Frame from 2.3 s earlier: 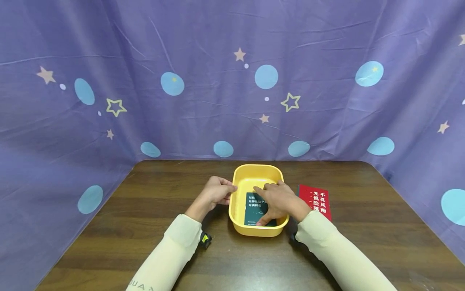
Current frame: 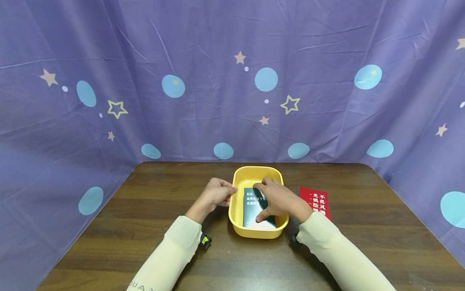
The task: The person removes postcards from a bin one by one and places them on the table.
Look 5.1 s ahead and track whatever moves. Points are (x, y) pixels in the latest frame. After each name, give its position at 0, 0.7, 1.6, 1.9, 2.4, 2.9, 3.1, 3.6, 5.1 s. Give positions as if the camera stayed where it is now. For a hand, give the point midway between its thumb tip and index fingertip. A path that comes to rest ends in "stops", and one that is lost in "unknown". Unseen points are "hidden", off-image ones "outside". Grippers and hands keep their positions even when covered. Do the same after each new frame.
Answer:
dark green postcard with three lines of small white text: (259, 209) (260, 205) (286, 180) (301, 182) (313, 191) (315, 200) (315, 201) (315, 205) (313, 208)
right hand: (249, 202) (255, 184) (288, 157) (301, 157) (313, 169) (313, 178) (311, 180) (303, 187) (300, 191)

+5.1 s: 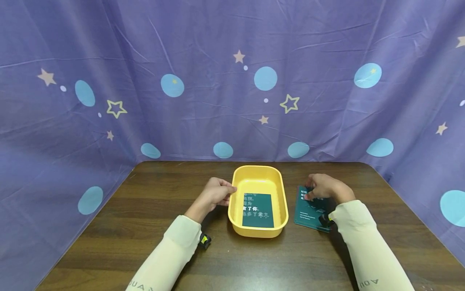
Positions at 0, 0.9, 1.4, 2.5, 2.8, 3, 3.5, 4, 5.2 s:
right hand: (299, 190) (261, 176) (247, 191) (250, 205) (250, 206) (251, 208) stops

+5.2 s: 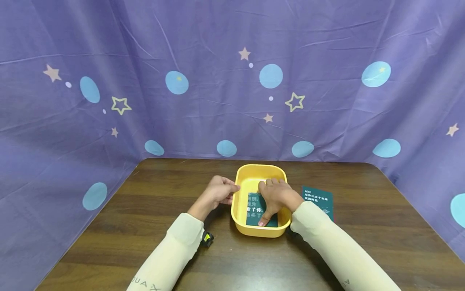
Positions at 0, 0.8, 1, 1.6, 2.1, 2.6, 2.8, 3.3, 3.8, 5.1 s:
dark green postcard with large gray and white characters: (262, 209) (259, 206) (260, 205) (263, 202) (267, 190) (293, 175) (303, 174) (317, 192) (318, 202) (317, 207)
right hand: (256, 209) (250, 198) (250, 195) (256, 180) (264, 168) (294, 152) (305, 153) (315, 171) (312, 181) (306, 194)

